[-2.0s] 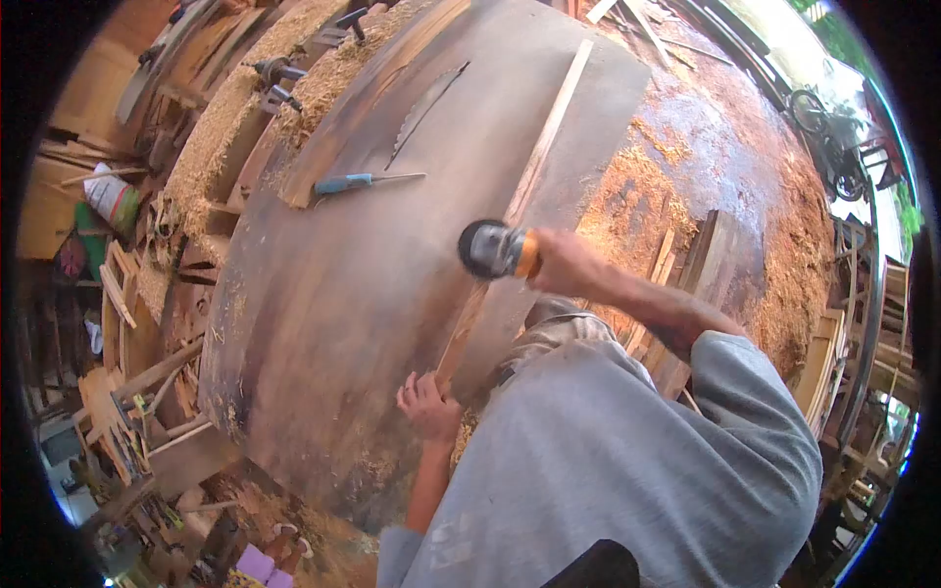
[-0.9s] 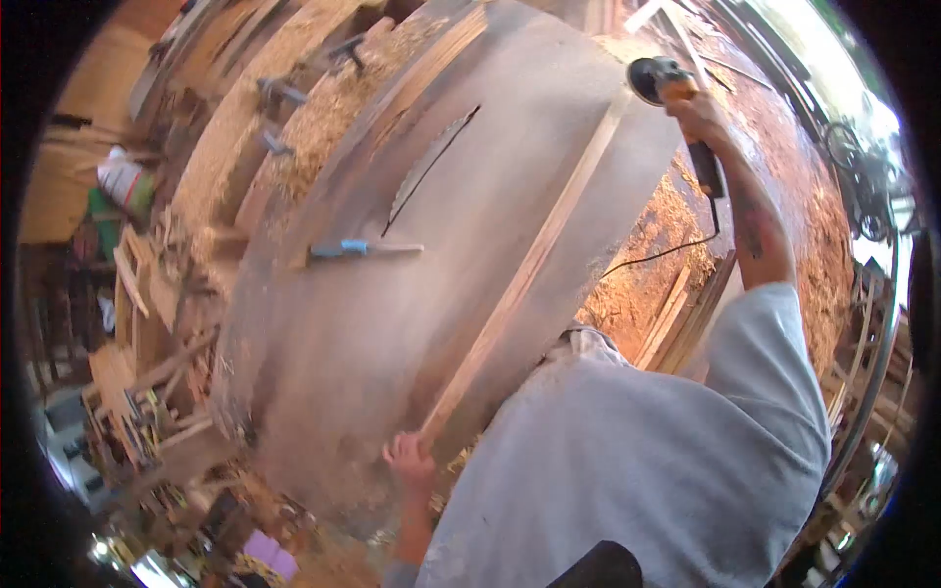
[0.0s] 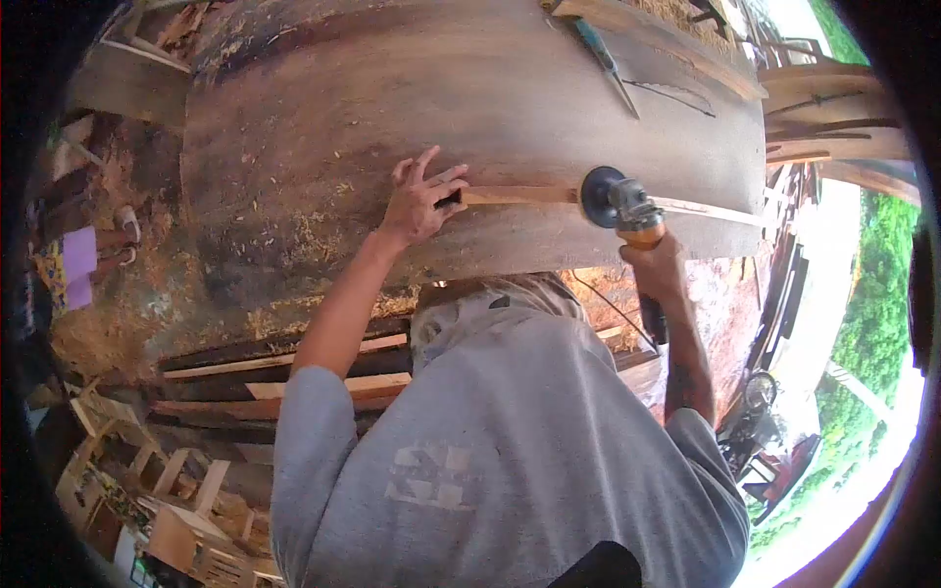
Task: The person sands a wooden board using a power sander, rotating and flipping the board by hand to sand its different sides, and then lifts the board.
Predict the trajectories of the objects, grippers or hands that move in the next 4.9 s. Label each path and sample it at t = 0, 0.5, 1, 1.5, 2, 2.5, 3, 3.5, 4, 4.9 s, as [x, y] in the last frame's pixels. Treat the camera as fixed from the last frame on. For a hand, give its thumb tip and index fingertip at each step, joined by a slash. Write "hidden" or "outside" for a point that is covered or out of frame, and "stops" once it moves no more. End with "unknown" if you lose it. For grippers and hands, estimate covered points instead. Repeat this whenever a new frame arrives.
orange and black power sander: [638, 223] [542, 231] [530, 223] [644, 243] [620, 240] [648, 229] [672, 239] [767, 250] [774, 241] [627, 213]
long light wooden board: [573, 196] [584, 197] [585, 196] [585, 198] [629, 196] [605, 199] [618, 202] [632, 218] [613, 225] [642, 203]
left hand: [460, 206]/[460, 185] [458, 209]/[464, 183] [460, 210]/[464, 185] [458, 210]/[464, 184] [460, 205]/[470, 185] [470, 203]/[474, 186] [464, 198]/[481, 180] [445, 206]/[453, 186] [422, 217]/[438, 187] [475, 201]/[476, 175]
right hand: [625, 246]/[638, 230] [530, 262]/[548, 246] [515, 259]/[538, 233] [622, 259]/[627, 255] [603, 265]/[619, 252] [628, 250]/[637, 246] [663, 261]/[673, 245] [758, 252]/[758, 255] [765, 241]/[762, 245] [617, 243]/[628, 229]

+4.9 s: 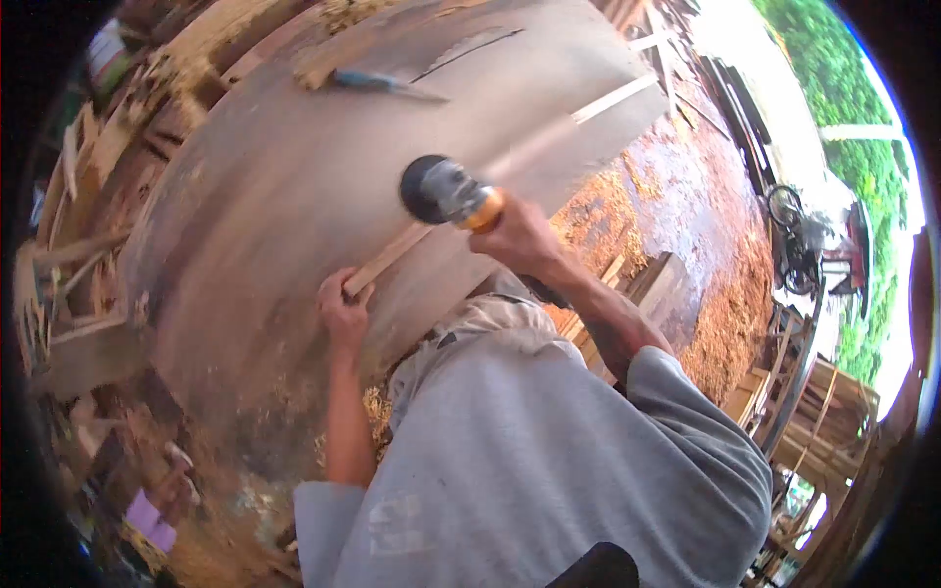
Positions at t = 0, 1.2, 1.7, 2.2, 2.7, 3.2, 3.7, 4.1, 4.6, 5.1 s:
orange and black power sander: [470, 203] [598, 286] [667, 351] [674, 304] [650, 315] [610, 262] [555, 213] [608, 160] [622, 143] [607, 168]
long light wooden board: [497, 171] [489, 207] [590, 114] [547, 128] [306, 94] [436, 235] [437, 231] [454, 223] [459, 223] [473, 216]
left hand: [367, 286]/[349, 269] [346, 314]/[323, 302] [545, 166]/[541, 112] [548, 144]/[511, 70] [301, 97]/[277, 64] [399, 271]/[409, 263] [411, 270]/[389, 240] stops
right hand: [479, 236]/[486, 212] [583, 320]/[596, 293] [649, 364]/[653, 360] [655, 323]/[661, 316] [633, 335]/[640, 323] [596, 289]/[604, 276] [554, 238]/[564, 222] [599, 176]/[608, 174] [609, 157]/[617, 163] [602, 186]/[610, 187]

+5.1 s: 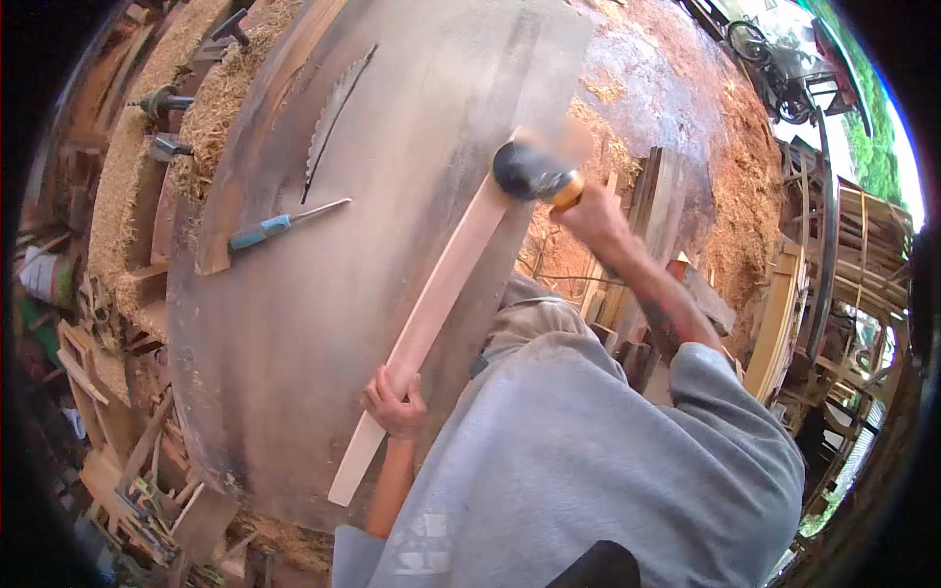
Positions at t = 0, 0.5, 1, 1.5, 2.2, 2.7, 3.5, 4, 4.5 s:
orange and black power sander: [553, 182] [568, 140] [544, 190] [569, 164] [550, 161] [530, 227] [624, 164] [576, 298] [566, 382]
long light wooden board: [441, 294] [441, 290] [439, 294] [438, 294] [435, 305] [436, 302] [425, 326] [424, 356] [424, 410]
left hand: [416, 377]/[381, 368] [414, 375]/[381, 367] [418, 377]/[384, 367] [417, 376]/[382, 369] [420, 377]/[385, 368] [416, 377]/[381, 369] [445, 349]/[396, 341] [419, 460]/[390, 457] [424, 467]/[396, 466]
right hand: [555, 214]/[566, 200] [567, 171]/[577, 154] [549, 220]/[557, 197] [573, 191]/[581, 172] [554, 187]/[560, 168] [545, 252]/[545, 228] [611, 187]/[609, 171] [568, 326]/[563, 296] [557, 403]/[559, 377]

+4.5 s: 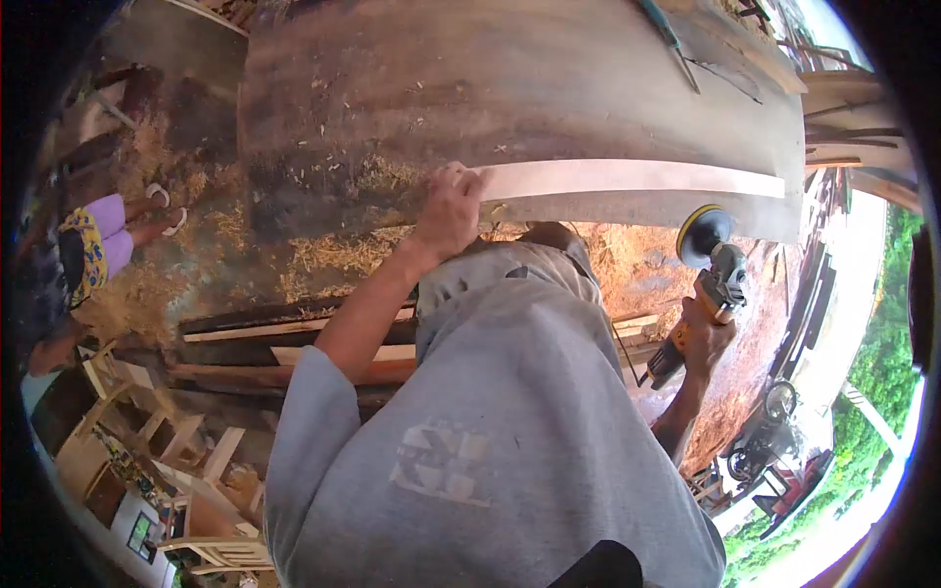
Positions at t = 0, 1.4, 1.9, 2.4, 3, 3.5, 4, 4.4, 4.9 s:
orange and black power sander: [716, 294] [532, 226] [690, 225] [696, 215] [794, 232] [802, 228] [781, 219] [816, 237] [775, 302]
long light wooden board: [625, 175] [588, 191] [606, 184] [662, 189] [672, 195] [668, 191] [668, 186] stops
left hand: [474, 208]/[488, 166] [444, 213]/[443, 184] [447, 204]/[444, 180] [551, 198]/[565, 156] [540, 184]/[556, 170] [539, 191]/[555, 174] [543, 190]/[558, 172] [544, 191]/[561, 172] [532, 205]/[526, 179]
right hand: [690, 300]/[702, 291] [521, 265]/[543, 230] [676, 250]/[685, 238] [693, 246]/[699, 231] [785, 240]/[786, 240] [795, 234]/[794, 236] [777, 239]/[779, 231] [808, 237]/[807, 242] [763, 299]/[763, 297]

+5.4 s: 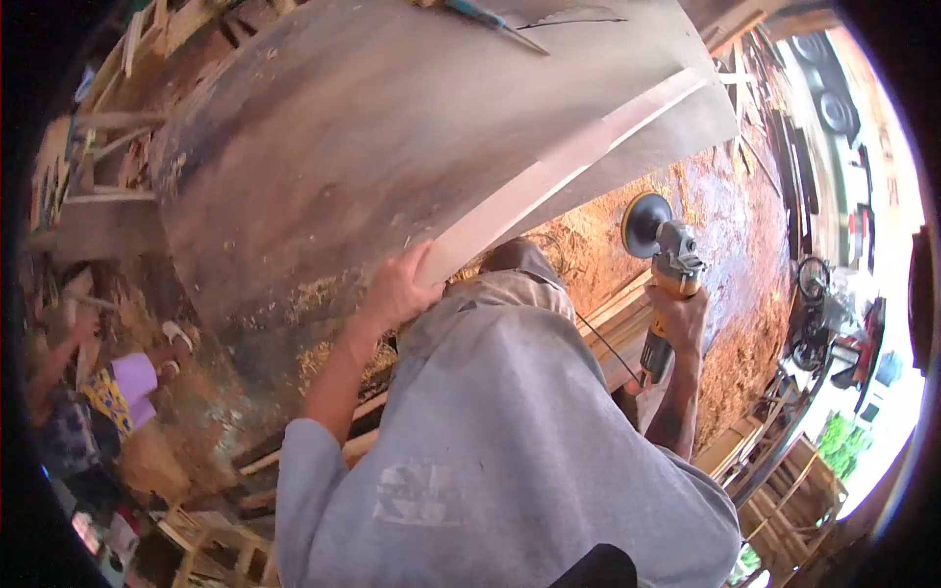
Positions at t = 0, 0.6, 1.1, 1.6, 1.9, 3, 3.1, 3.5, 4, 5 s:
orange and black power sander: [676, 273] [568, 237] [663, 136] [722, 95] [722, 86] [462, 230] [432, 239] [428, 247] [647, 121] [669, 148]
long light wooden board: [551, 175] [524, 184] [543, 170] [573, 160] [573, 161] [480, 245] [460, 249] [462, 254] [469, 220] [573, 165]
left hand: [439, 290]/[427, 247] [408, 286]/[401, 266] [404, 286]/[400, 263] [400, 295]/[401, 264] [398, 301]/[398, 271] [406, 287]/[373, 285] [408, 290]/[378, 282] [408, 289]/[382, 282] [405, 288]/[373, 282] [413, 294]/[411, 260]
right hand: [653, 288]/[663, 275] [563, 274]/[577, 246] [658, 157]/[664, 152] [715, 106]/[716, 106] [716, 97]/[719, 100] [486, 265]/[478, 230] [454, 273]/[445, 235] [447, 278]/[452, 247] [652, 158]/[648, 144] [665, 170]/[672, 159]

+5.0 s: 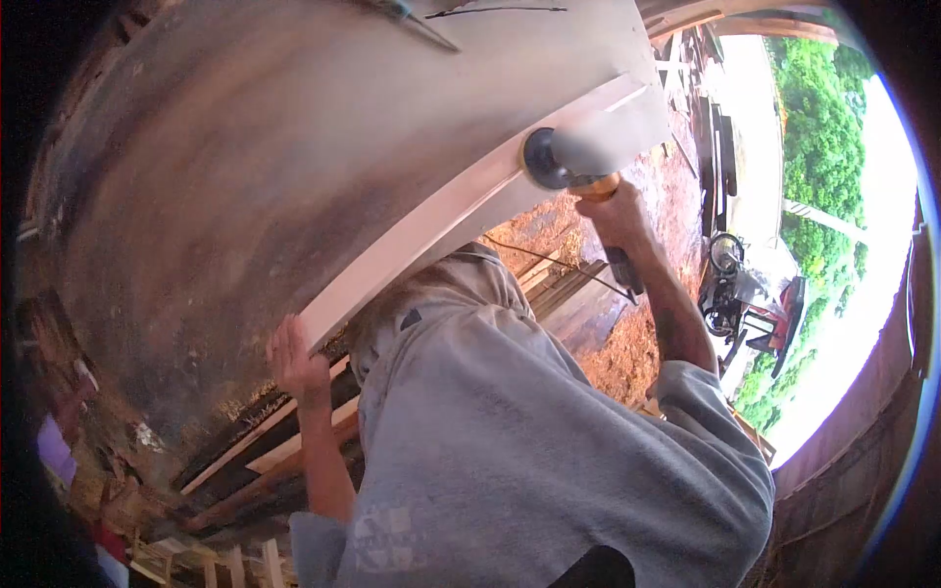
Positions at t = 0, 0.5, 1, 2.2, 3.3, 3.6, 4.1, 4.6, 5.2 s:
orange and black power sander: [590, 178] [656, 125] [666, 106] [535, 219] [686, 123] [660, 155] [520, 314] [401, 429] [449, 350]
long light wooden board: [470, 191] [483, 187] [480, 183] [456, 202] [471, 197] [454, 208] [384, 285] [368, 324] [398, 275]
left hand: [299, 353]/[291, 319] [296, 351]/[281, 332] [296, 356]/[286, 328] [299, 351]/[291, 322] [312, 360]/[283, 329] [303, 364]/[279, 334] [269, 362]/[297, 347] [263, 374]/[290, 353] [272, 366]/[293, 354]
right hand: [581, 205]/[590, 189] [648, 142]/[648, 137] [654, 117]/[654, 117] [541, 247]/[548, 221] [678, 135]/[679, 129] [645, 175]/[646, 164] [502, 356]/[514, 326] [414, 462]/[415, 426] [456, 391]/[464, 347]

